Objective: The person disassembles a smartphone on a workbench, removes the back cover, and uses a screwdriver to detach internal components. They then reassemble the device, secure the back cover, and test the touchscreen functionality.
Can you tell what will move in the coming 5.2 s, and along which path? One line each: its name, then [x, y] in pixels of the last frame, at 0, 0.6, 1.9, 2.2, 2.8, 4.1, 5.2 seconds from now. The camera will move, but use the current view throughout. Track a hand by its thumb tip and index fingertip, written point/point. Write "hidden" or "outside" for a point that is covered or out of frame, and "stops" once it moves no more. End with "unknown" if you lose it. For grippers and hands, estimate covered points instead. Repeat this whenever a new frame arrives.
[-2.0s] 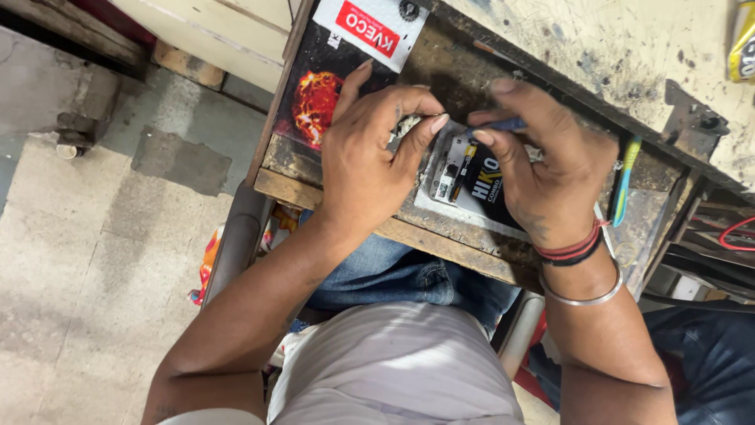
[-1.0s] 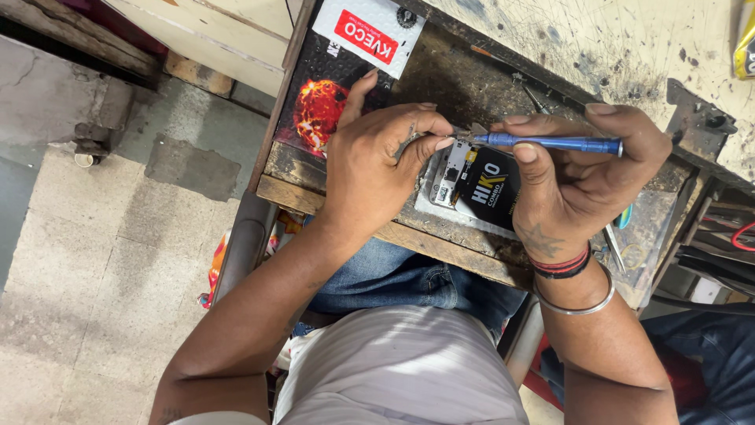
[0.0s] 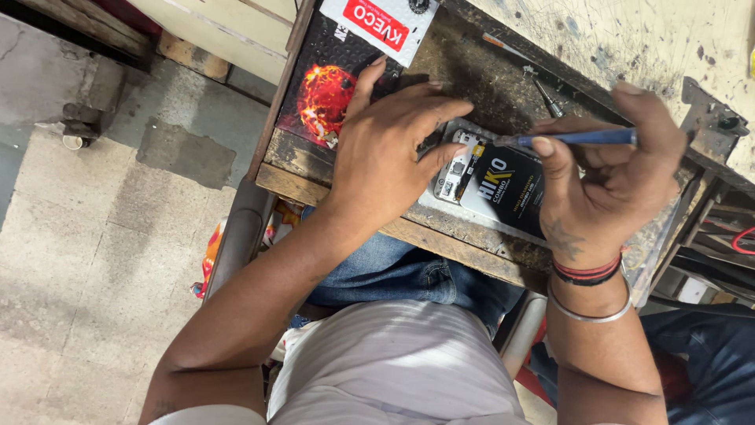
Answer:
blue precision screwdriver: [564, 138] [545, 132] [523, 132] [520, 135] [530, 129] hidden [601, 190]
left hand: [463, 153]/[464, 106] [461, 159]/[465, 117] [456, 157]/[460, 123] [457, 157]/[464, 122] [457, 156]/[464, 120] [456, 148]/[453, 127] [458, 140]/[461, 122]
right hand: [538, 134]/[623, 108] [516, 126]/[580, 94] [498, 134]/[534, 87] [495, 135]/[527, 91] [503, 134]/[548, 89] outside/[545, 409] [592, 198]/[617, 202]

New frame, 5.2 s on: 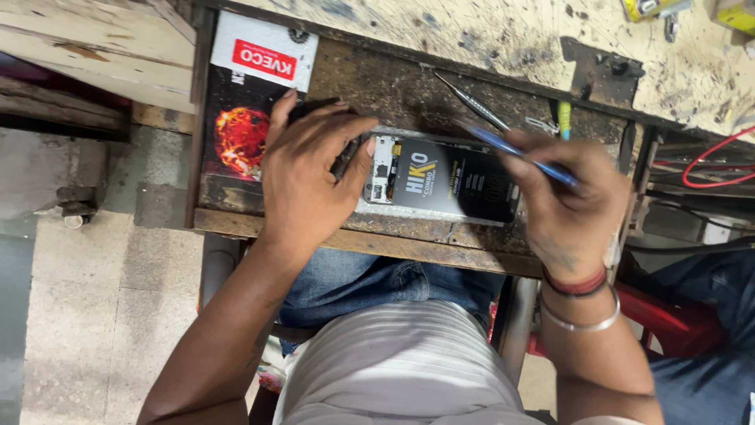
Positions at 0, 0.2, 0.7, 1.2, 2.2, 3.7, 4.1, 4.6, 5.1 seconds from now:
blue precision screwdriver: [519, 155] [451, 111] [449, 130] [452, 139] [440, 152] [374, 194] [354, 195] [341, 203] hidden
left hand: [372, 139]/[370, 122] [370, 139]/[369, 119] [387, 146]/[375, 111] [376, 138]/[376, 126] [381, 148]/[374, 142] [386, 144]/[384, 113] [384, 142]/[384, 115] [379, 144]/[385, 121] [379, 146]/[388, 123]
right hand: [513, 164]/[535, 163] [450, 115]/[458, 105] [470, 138]/[480, 127] [473, 142]/[485, 138] [457, 151]/[471, 147] [401, 194]/[412, 180] [383, 199]/[385, 172] [376, 205]/[372, 184] [391, 207]/[380, 202]

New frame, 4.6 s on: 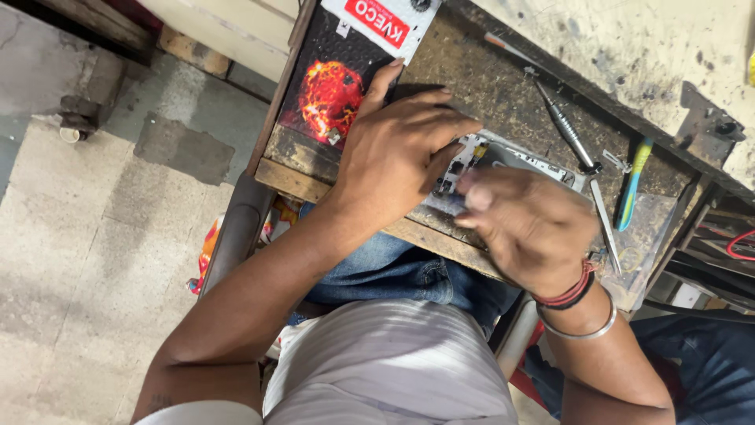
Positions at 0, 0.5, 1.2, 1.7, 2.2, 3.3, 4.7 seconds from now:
smartphone with HIKO screen film: [514, 163] [514, 163] [514, 163] [514, 163] [521, 218] [519, 192] [531, 202]
blue precision screwdriver: [451, 205] hidden hidden hidden [666, 244] [648, 228] [648, 228]
left hand: [459, 147]/[474, 125] [457, 148]/[476, 128] [453, 150]/[469, 130] [452, 153]/[466, 134] [468, 235]/[501, 169] [461, 222]/[509, 133] [455, 214]/[489, 151]
right hand: [454, 210]/[468, 190] [465, 215]/[464, 209] [463, 219]/[462, 209] [451, 219]/[456, 206] [666, 245]/[675, 251] [540, 246]/[592, 171] [538, 229]/[553, 201]

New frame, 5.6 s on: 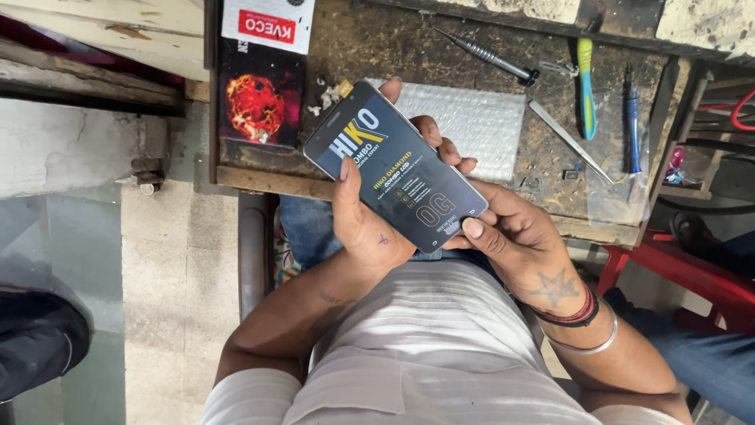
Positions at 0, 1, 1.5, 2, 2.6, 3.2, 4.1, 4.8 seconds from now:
smartphone with HIKO screen film: [395, 168] [389, 261] [382, 267] [376, 238] [364, 231] [406, 228] [394, 148] [362, 68]
left hand: [342, 164]/[396, 95] [340, 202]/[432, 185] [331, 202]/[443, 201] [316, 181]/[437, 165] [301, 175]/[419, 156] [346, 164]/[464, 161] [344, 93]/[463, 104] [338, 20]/[449, 70]
right hand: [470, 224]/[450, 185] [425, 282]/[421, 221] [441, 314]/[450, 271] [411, 330]/[428, 309] [438, 303]/[452, 288] [430, 328]/[445, 300] [438, 285]/[449, 264] [366, 255]/[395, 242]

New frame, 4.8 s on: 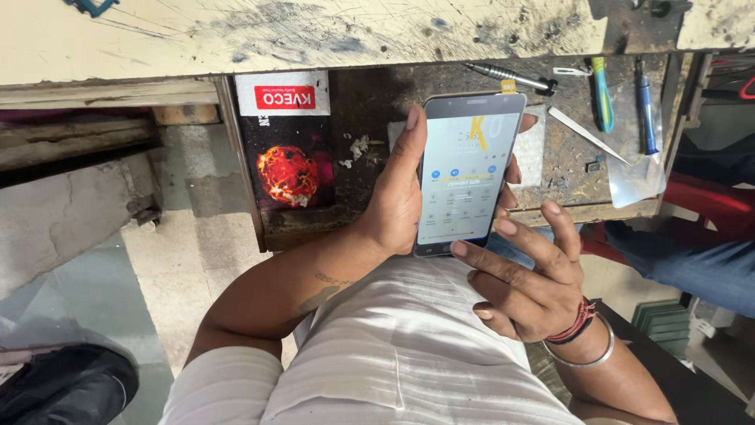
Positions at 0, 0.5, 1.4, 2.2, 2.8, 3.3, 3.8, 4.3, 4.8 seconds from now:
smartphone with HIKO screen film: [465, 175] [480, 231] [533, 166] [482, 151] [449, 188] [456, 152] [482, 140] [513, 158] [504, 161]
small silver SIM tray: hidden hidden hidden hidden hidden outside [572, 189] [567, 144] [634, 158]
left hand: [407, 108]/[513, 129] [424, 170]/[529, 182] [473, 91]/[598, 90] [480, 112]/[525, 87] [441, 152]/[470, 130] [422, 115]/[448, 96] [496, 124]/[481, 95] [485, 183]/[470, 142] [512, 187]/[509, 142]
right hand: [469, 307]/[478, 280] [526, 333]/[518, 290] [703, 212]/[654, 185] outside outside outside [586, 200]/[594, 182] [580, 145]/[581, 134] [643, 152]/[655, 145]

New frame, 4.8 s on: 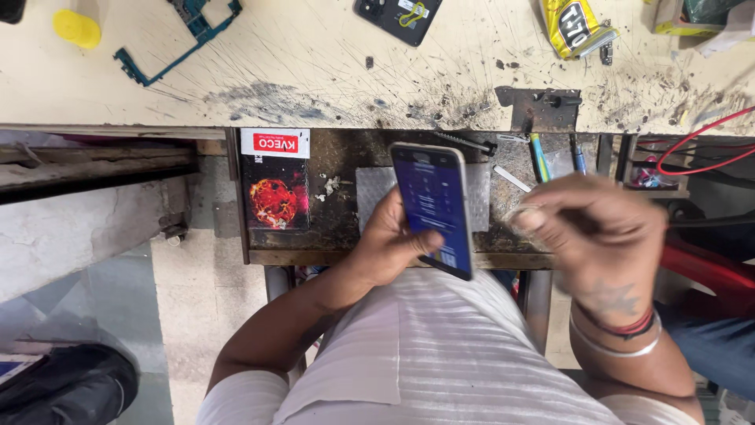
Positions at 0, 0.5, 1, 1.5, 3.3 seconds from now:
smartphone with HIKO screen film: [433, 210] [415, 205] [420, 209] [416, 207] [375, 194]
small silver SIM tray: [512, 216] [470, 223] [468, 203] [462, 198] hidden
left hand: [437, 232]/[440, 195] [421, 216]/[416, 180] [430, 221]/[423, 189] [429, 219]/[422, 190] [383, 199]/[372, 173]
right hand: [519, 212]/[526, 207] [477, 229]/[490, 215] [477, 209]/[488, 195] [469, 209]/[482, 185] unknown

